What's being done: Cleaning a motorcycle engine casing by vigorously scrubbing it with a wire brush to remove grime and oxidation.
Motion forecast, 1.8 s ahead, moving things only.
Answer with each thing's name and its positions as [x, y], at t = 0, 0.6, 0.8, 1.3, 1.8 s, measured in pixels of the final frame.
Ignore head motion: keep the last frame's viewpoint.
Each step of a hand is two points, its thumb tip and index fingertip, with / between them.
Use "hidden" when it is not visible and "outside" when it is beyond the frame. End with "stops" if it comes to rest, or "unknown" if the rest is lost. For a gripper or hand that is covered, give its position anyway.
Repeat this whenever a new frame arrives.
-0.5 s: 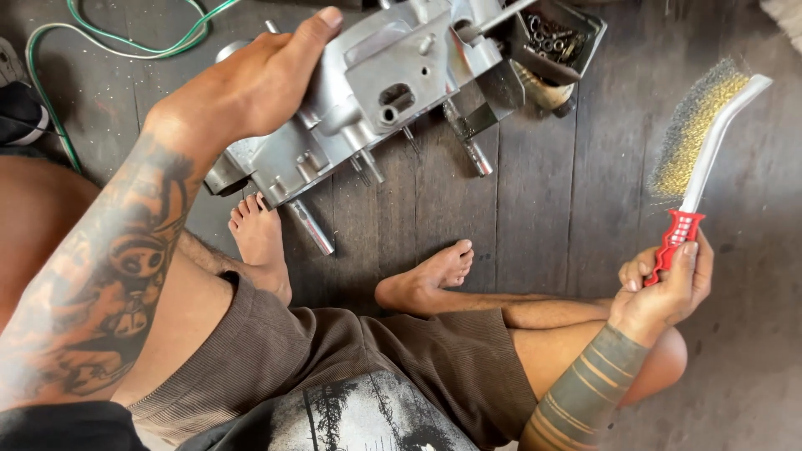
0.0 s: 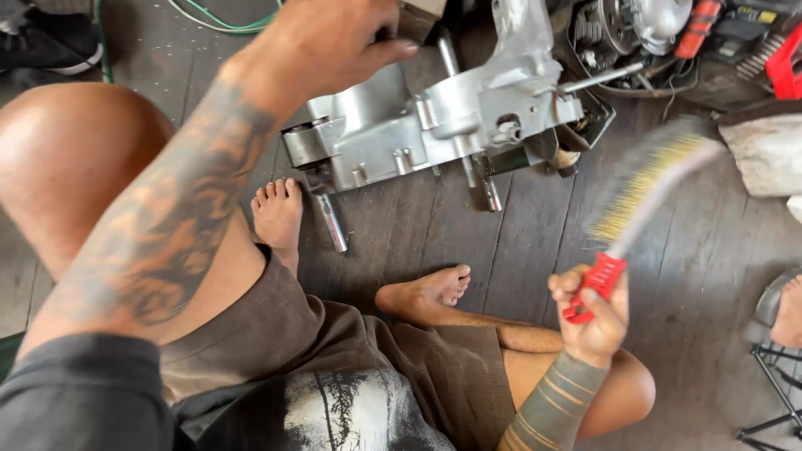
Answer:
red-handled wire brush: [630, 219] [613, 253] [616, 246] [668, 169] [611, 121]
left hand: [407, 52]/[373, 40] [402, 65]/[368, 54] [405, 66]/[370, 52] [394, 64]/[370, 45] [378, 51]/[338, 29]
right hand: [586, 293]/[600, 262] [551, 280]/[560, 255] [553, 267]/[558, 256] [590, 169]/[600, 172] [546, 141]/[560, 143]

